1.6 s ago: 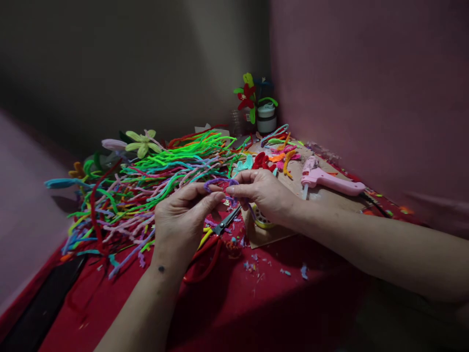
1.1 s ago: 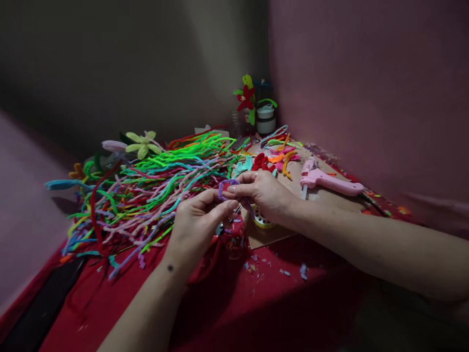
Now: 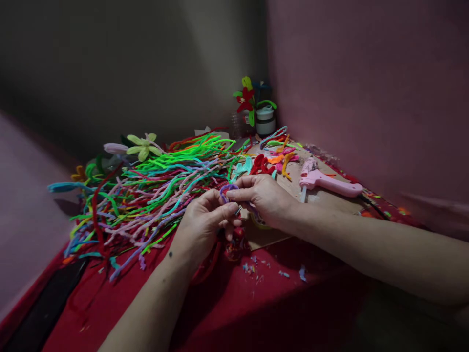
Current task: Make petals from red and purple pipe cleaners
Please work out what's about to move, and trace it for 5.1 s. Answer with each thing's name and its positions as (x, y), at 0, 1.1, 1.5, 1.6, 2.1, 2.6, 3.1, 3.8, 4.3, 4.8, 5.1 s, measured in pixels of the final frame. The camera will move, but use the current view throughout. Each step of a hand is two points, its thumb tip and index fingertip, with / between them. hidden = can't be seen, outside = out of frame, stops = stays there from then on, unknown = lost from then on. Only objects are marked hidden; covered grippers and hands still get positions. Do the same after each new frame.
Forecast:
purple pipe cleaner: (228, 191) (232, 189) (233, 191) (233, 192) (222, 180) (217, 181) (217, 185) stops
left hand: (238, 205)/(229, 205) (233, 200)/(232, 197) (232, 197)/(235, 199) (233, 198)/(235, 201) (224, 194)/(225, 196) (225, 196)/(219, 201) (229, 199)/(222, 207) (231, 200)/(225, 208) (232, 202)/(225, 209) (226, 204)/(232, 193) (227, 201)/(236, 198)
right hand: (224, 197)/(233, 195) (229, 180)/(237, 185) (230, 180)/(237, 185) (228, 181)/(235, 186) (227, 188)/(231, 195) (225, 186)/(230, 188) (227, 191)/(231, 196) (225, 189)/(228, 192) (226, 190)/(229, 193) (229, 193)/(228, 200) (227, 193)/(230, 199)

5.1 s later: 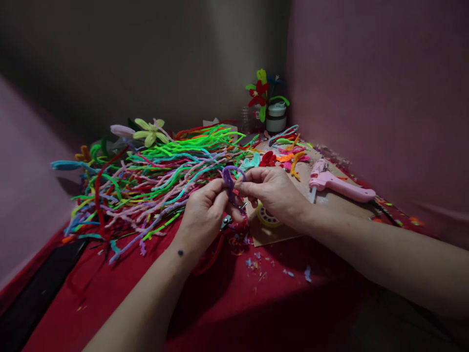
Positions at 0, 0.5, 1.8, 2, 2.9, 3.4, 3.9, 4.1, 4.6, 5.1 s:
purple pipe cleaner: (229, 179) (236, 189) (237, 191) (238, 190) (236, 203) (233, 196) (233, 196) (236, 201) (231, 187) (232, 189)
left hand: (236, 193)/(245, 191) (243, 198)/(243, 200) (237, 206)/(234, 211) (236, 205)/(232, 210) (235, 191)/(233, 192) (229, 191)/(233, 194) (231, 191)/(231, 197) (230, 192)/(228, 198) (229, 185)/(226, 192) (233, 189)/(233, 186)
right hand: (236, 185)/(239, 191) (233, 186)/(236, 190) (235, 179)/(242, 189) (238, 178)/(245, 187) (230, 202)/(231, 210) (230, 201)/(239, 209) (229, 201)/(237, 208) (228, 201)/(236, 209) (229, 197)/(235, 206) (232, 200)/(240, 205)

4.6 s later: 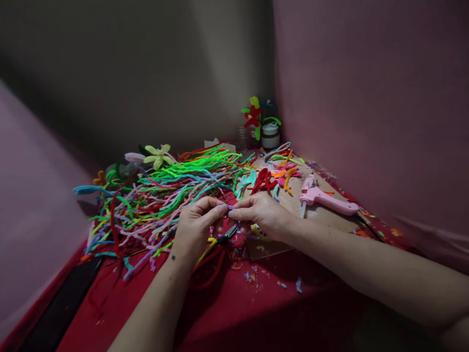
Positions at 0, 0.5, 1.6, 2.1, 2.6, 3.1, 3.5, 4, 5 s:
left hand: (228, 207)/(225, 213) (231, 210)/(232, 206) (237, 218)/(234, 225) (231, 209)/(230, 214) (234, 213)/(230, 221) (232, 222)/(232, 217) (232, 226)/(233, 220) (235, 223)/(233, 218) (233, 215)/(234, 212)
right hand: (228, 217)/(233, 225) (230, 220)/(238, 223) (233, 208)/(241, 214) (231, 211)/(240, 218) (230, 221)/(239, 223) (233, 226)/(235, 221) (231, 233)/(235, 224) stops

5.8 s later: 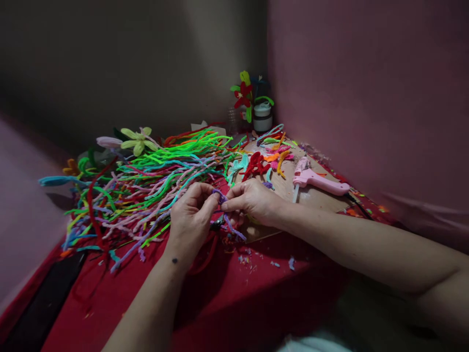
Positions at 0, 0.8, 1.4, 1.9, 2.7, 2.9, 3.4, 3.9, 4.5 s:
purple pipe cleaner: (222, 200) (225, 192) (227, 184) (226, 192) (224, 192) (226, 193) (226, 192) (228, 184) (225, 190)
left hand: (222, 196)/(219, 196) (226, 201)/(224, 211) (229, 199)/(226, 205) (231, 196)/(225, 202) (225, 199)/(221, 205) (226, 198)/(223, 205) stops
right hand: (221, 209)/(230, 210) (221, 198)/(230, 206) (222, 188)/(229, 192) (225, 183)/(232, 191) (221, 188)/(226, 191) (222, 187)/(231, 192) (226, 186)/(229, 194) (225, 190)/(228, 191) (226, 186)/(228, 194)

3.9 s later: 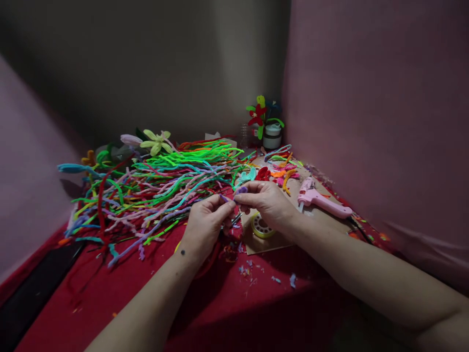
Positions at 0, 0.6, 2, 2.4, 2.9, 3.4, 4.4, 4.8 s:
purple pipe cleaner: (239, 193) (235, 198) (239, 193) (238, 191) (240, 190) (245, 196) (250, 194) (250, 198)
left hand: (236, 203)/(232, 214) (233, 202)/(231, 215) (237, 202)/(234, 212) (236, 201)/(234, 212) (237, 203)/(237, 206) (234, 206)/(234, 205) (236, 210)/(239, 210) (237, 208)/(237, 219)
right hand: (236, 198)/(238, 199) (236, 194)/(237, 202) (240, 203)/(239, 188) (237, 197)/(239, 194) (235, 198)/(237, 202) (236, 204)/(241, 209) (241, 205)/(247, 207) (237, 207)/(239, 211)

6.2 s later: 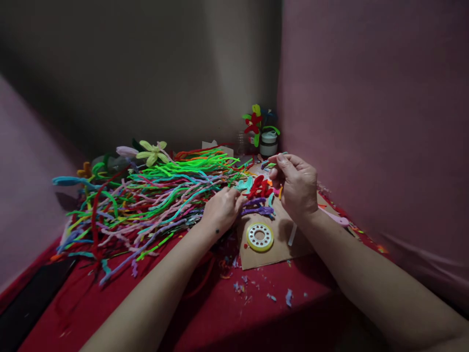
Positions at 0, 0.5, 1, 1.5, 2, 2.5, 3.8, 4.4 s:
purple pipe cleaner: hidden hidden hidden (123, 191) (107, 196) (87, 210) (218, 206) (209, 222)
left hand: (244, 197)/(241, 202) (112, 199)/(116, 197) (125, 212)/(131, 213) (126, 210)/(131, 211) (98, 205)/(104, 203) (61, 207)/(71, 205) (209, 228)/(209, 236) (208, 232)/(208, 230)
right hand: (278, 156)/(271, 162) (250, 188)/(248, 195) (241, 204)/(237, 208) (239, 205)/(235, 208) (237, 203)/(237, 209) (237, 203)/(238, 211) (212, 203)/(216, 210) (207, 211)/(210, 218)

